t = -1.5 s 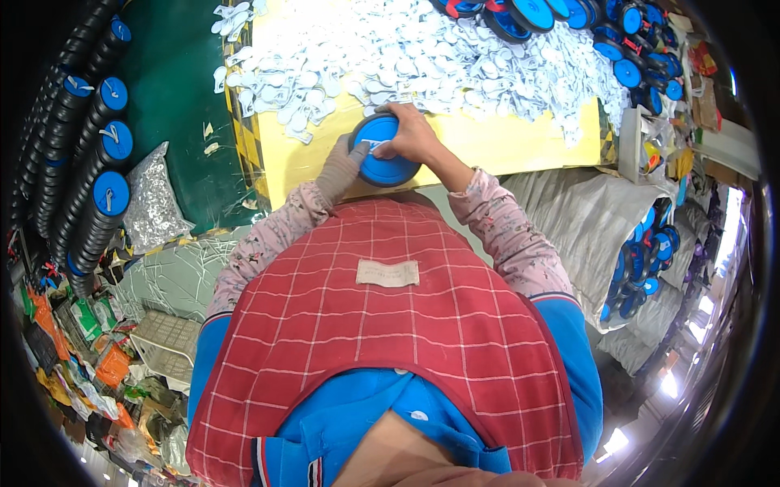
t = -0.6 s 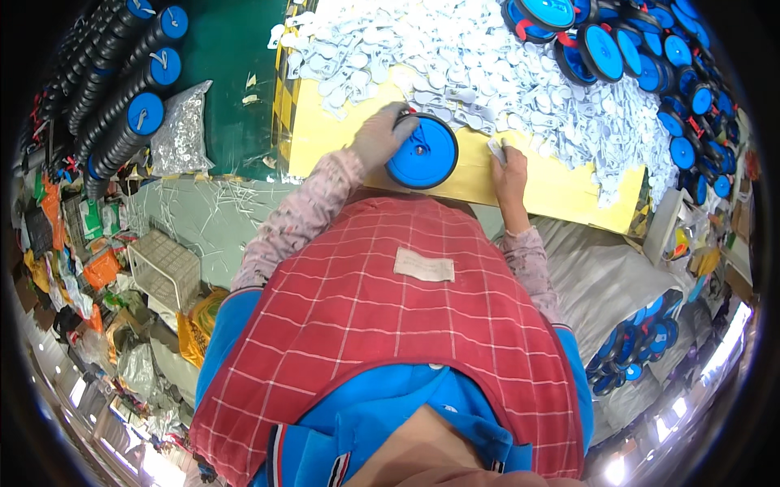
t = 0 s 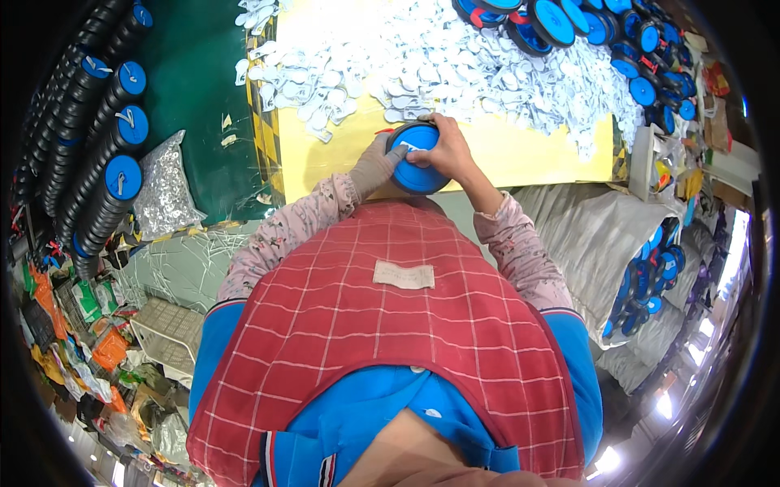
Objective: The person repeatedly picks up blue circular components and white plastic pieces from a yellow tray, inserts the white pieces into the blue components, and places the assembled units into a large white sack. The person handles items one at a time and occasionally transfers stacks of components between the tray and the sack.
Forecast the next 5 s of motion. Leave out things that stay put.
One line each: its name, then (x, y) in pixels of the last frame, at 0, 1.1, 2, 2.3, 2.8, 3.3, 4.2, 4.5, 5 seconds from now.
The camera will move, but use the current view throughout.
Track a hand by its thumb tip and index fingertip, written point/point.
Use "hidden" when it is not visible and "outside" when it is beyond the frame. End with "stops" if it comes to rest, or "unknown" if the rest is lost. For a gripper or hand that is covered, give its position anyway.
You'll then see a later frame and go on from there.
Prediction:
blue and black wheel assembly: (419, 158) (361, 146) stops
blue and black wheel assembly: (487, 7) outside (470, 153) (458, 154) (451, 155) (465, 143) (457, 147) (425, 108) (430, 106)
white plastic insert: (412, 150) (354, 150) stops
white plastic insert: hidden (496, 141) (457, 159) (444, 155) hidden hidden hidden hidden hidden
white plastic insert: hidden hidden hidden hidden hidden (478, 136) (448, 145) (419, 109) (426, 101)
white plastic insert: hidden hidden hidden hidden hidden hidden hidden (465, 96) (514, 145)
left hand: (406, 145)/(398, 137) outside (445, 155)/(434, 145) (442, 159)/(425, 143) (424, 181)/(428, 165) (426, 137)/(413, 127) (440, 143)/(429, 134) (403, 111)/(390, 103) (531, 18)/(509, 5)
right hand: (410, 158)/(426, 119) (500, 146)/(502, 133) (465, 170)/(461, 157) (448, 160)/(450, 113) (456, 104)/(456, 95) (486, 146)/(482, 131) (448, 152)/(450, 110) (473, 100)/(471, 90) (519, 154)/(514, 145)

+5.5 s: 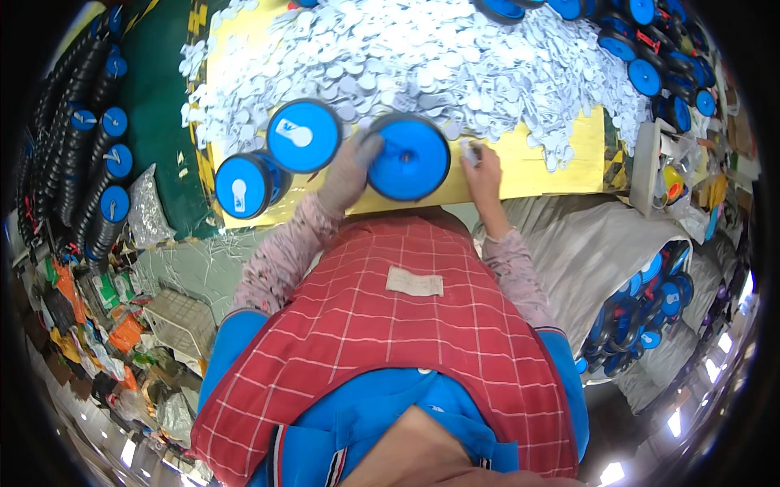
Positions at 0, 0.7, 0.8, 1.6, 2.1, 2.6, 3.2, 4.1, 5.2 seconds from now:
blue and black wheel assembly: (406, 157) (397, 177) (395, 177) (404, 165) (416, 153) (409, 162) (406, 145) (362, 60) (362, 60)
blue and black wheel assembly: (502, 7) (502, 7) (502, 7) (502, 7) (502, 7) (502, 7) (502, 7) (414, 173) (421, 171)
white plastic insert: (469, 152) (387, 173) (384, 173) hidden hidden hidden hidden hidden hidden
white plastic insert: hidden hidden hidden (432, 152) (404, 169) (400, 163) (398, 148) (357, 64) (357, 64)
left hand: (385, 145)/(387, 137) (379, 173)/(377, 162) (376, 171)/(377, 161) (378, 173)/(371, 159) (384, 132)/(404, 136) (393, 163)/(382, 149) (383, 150)/(376, 136) (394, 168)/(390, 158) (408, 169)/(402, 155)
right hand: (463, 160)/(472, 145) (386, 180)/(396, 136) (384, 177)/(392, 135) (434, 154)/(431, 140) (410, 179)/(405, 169) (400, 171)/(402, 121) (427, 88)/(428, 75) (459, 87)/(471, 67) (414, 175)/(427, 134)

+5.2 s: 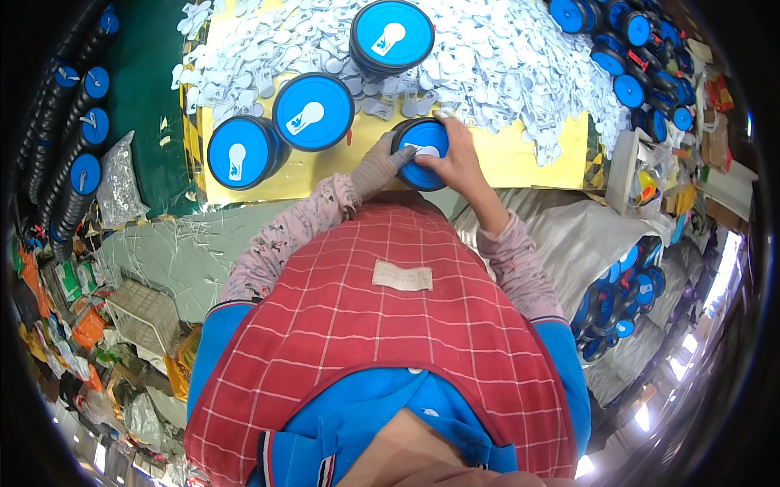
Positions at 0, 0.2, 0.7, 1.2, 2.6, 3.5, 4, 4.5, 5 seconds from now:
blue and black wheel assembly: (244, 152) (244, 152) (244, 152) (244, 152) (244, 152) (333, 63) (654, 261) (654, 273) (654, 273)
blue and black wheel assembly: (313, 112) (313, 112) (313, 112) (313, 112) (313, 112) (418, 128) (657, 287) (661, 294) (661, 294)
blue and black wheel assembly: (391, 37) (391, 37) (391, 37) (391, 37) (392, 35) (691, 360) (654, 323) stops
blue and black wheel assembly: (423, 153) (419, 152) (395, 149) (405, 136) (402, 127) (673, 335) (633, 309) (641, 319) (641, 319)
white plastic insert: (236, 161) (236, 161) (236, 161) (236, 161) (236, 161) (366, 90) hidden hidden hidden
white plastic insert: (305, 117) (305, 117) (305, 117) (305, 117) (305, 117) (419, 124) hidden hidden hidden
white plastic insert: hidden hidden (417, 96) (426, 129) (395, 129) hidden hidden hidden hidden
left hand: (414, 149)/(404, 137) (411, 148)/(399, 134) (382, 187)/(392, 172) (371, 132)/(359, 122) (342, 172)/(347, 163) (353, 91)/(362, 68) (640, 287)/(649, 270) (644, 286)/(652, 281) (597, 238)/(597, 226)
right hand: (419, 156)/(437, 116) (418, 156)/(427, 113) (405, 101)/(419, 96) (435, 135)/(429, 120) (419, 57)/(401, 71) (653, 336)/(668, 345) (615, 318)/(625, 314) (603, 332)/(614, 330) (536, 358)/(526, 355)

